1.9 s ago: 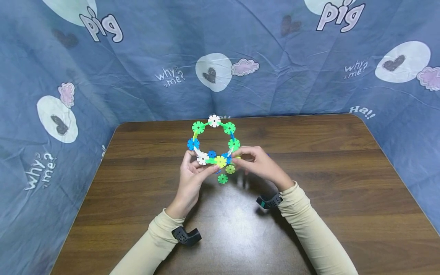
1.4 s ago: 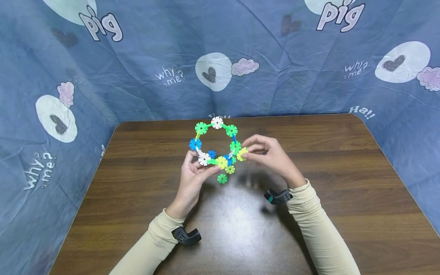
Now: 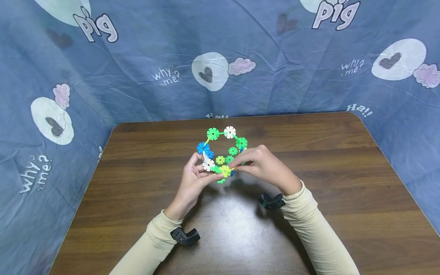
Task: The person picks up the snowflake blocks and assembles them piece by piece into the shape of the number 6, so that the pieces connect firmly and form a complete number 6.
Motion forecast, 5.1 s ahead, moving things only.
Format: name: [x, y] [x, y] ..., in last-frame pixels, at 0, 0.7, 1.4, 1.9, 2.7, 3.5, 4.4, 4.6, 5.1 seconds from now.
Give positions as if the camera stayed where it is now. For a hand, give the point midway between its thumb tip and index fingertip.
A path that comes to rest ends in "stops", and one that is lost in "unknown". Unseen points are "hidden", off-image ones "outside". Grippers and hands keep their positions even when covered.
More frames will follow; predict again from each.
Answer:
multicolored snowflake block ring: [222, 151] [213, 142] [220, 141] [220, 141] [222, 144] [221, 143] [220, 143] [222, 140] [223, 140]
yellow snowflake block: [232, 169] [226, 158] [230, 160] [230, 161] [229, 164] [227, 163] [229, 162] stops
left hand: [211, 168] [202, 161] [205, 164] [205, 165] [206, 166] [203, 165] [206, 166] [206, 163] [199, 157]
right hand: [226, 169] [225, 163] [233, 151] [235, 152] [235, 159] [232, 158] [233, 154] stops

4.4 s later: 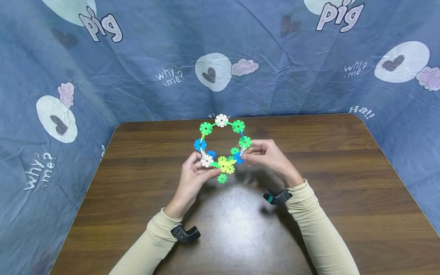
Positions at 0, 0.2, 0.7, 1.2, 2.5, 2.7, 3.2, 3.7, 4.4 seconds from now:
left hand: [209, 166] [209, 163] [202, 157] [200, 156] [199, 155] [198, 154] [199, 153] [204, 158] [204, 161]
right hand: [235, 155] [235, 151] [236, 152] [234, 154] [236, 158] [234, 159] [233, 160] [231, 158] [228, 161]

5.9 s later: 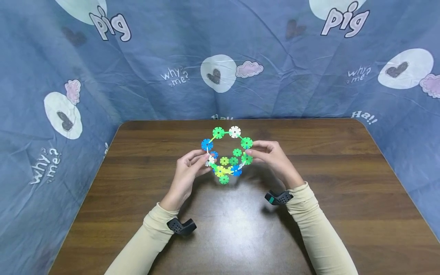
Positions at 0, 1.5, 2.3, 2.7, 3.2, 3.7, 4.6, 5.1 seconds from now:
multicolored snowflake block ring: [228, 152] [226, 159] [223, 183] [225, 191] [226, 191] [224, 199] stops
yellow snowflake block: [228, 171] [227, 178] [213, 200] [212, 207] [212, 205] [206, 209] stops
dark blue snowflake block: hidden hidden hidden [266, 159] [268, 161] [259, 164] hidden hidden
yellow snowflake block: hidden hidden [248, 153] [248, 153] [248, 153] [248, 153] [246, 160] [235, 169]
left hand: [202, 154] [198, 156] [206, 165] [210, 171] [210, 170] [214, 175] stops
right hand: [240, 149] [238, 157] [241, 180] [254, 159] [260, 161] [252, 161] [238, 161] [229, 171]

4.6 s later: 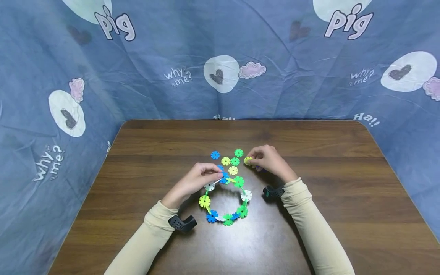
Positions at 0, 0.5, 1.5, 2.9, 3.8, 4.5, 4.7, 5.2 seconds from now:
yellow snowflake block: [248, 160] [237, 169] [231, 174] [228, 176] [231, 176] [230, 175] stops
right hand: [240, 161] [231, 172] [226, 175] [225, 175] [224, 175] [226, 171] [229, 171] [231, 165]

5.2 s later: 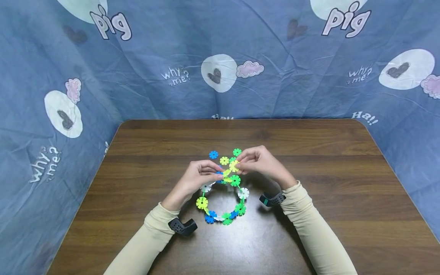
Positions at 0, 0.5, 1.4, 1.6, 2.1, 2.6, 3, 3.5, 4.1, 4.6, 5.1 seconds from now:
multicolored snowflake block ring: [223, 199] [223, 200] [225, 201] [225, 199] [225, 199] [224, 201] [220, 210] [217, 215] [220, 206] stops
yellow snowflake block: [207, 211] [208, 213] [210, 215] [210, 212] [210, 213] [209, 214] [205, 227] [203, 232] [207, 222] [205, 221] [203, 222]
yellow snowflake block: [226, 173] [225, 176] [227, 176] [225, 172] [225, 173] [220, 178] [216, 183] [213, 186] [216, 179] stops
yellow snowflake block: [234, 166] [231, 168] [231, 169] [230, 166] [230, 167] [229, 168] [223, 177] [218, 180] [221, 173] stops
green snowflake block: hidden hidden hidden hidden hidden hidden hidden [226, 178] [231, 163] [231, 166] [229, 169]
left hand: [216, 173] [218, 174] [220, 175] [218, 173] [218, 174] [217, 172] [213, 177] [208, 180] [212, 172] stops
right hand: [230, 164] [226, 168] [226, 168] [225, 167] [224, 168] [224, 168] [219, 168] [218, 178] [224, 165] [224, 167] [223, 169]

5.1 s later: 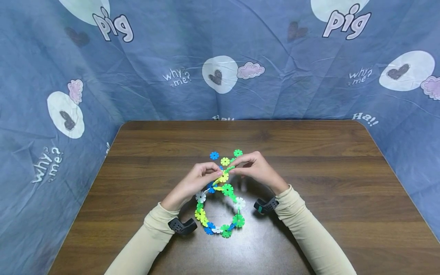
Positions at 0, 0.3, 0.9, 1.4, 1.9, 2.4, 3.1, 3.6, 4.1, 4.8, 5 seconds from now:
multicolored snowflake block ring: [220, 209] [217, 208] [213, 206] [208, 207] [209, 207] [212, 204] [218, 203] [218, 205] [228, 206] [229, 209] [229, 211]
yellow snowflake block: [204, 222] [200, 220] [196, 218] [194, 222] [196, 223] [199, 221] [209, 222] [208, 223] [226, 227] [228, 231] [227, 233]
yellow snowflake block: [217, 182] [216, 181] [214, 180] [211, 180] [208, 180] [205, 179] [209, 180] [209, 182] [212, 187] [212, 190] [212, 192]
yellow snowflake block: [223, 176] [223, 176] [221, 176] [209, 174] [209, 172] [210, 171] [213, 172] [214, 174] [212, 178] [212, 182] [213, 182]
green snowflake block: [230, 170] [231, 170] [229, 170] [216, 168] [214, 166] [216, 164] [218, 164] [218, 166] [214, 170] [214, 173] [214, 174]
blue snowflake block: [219, 170] [219, 170] [219, 170] [219, 170] [220, 173] [227, 152] [221, 156] [221, 159] [215, 163] [215, 166] [216, 167]
left hand: [216, 174] [216, 174] [214, 171] [210, 166] stops
right hand: [224, 170] [224, 171] [221, 170] [212, 170] [214, 173] [220, 156] [215, 158] [215, 160] [228, 161] [227, 162] [222, 158]

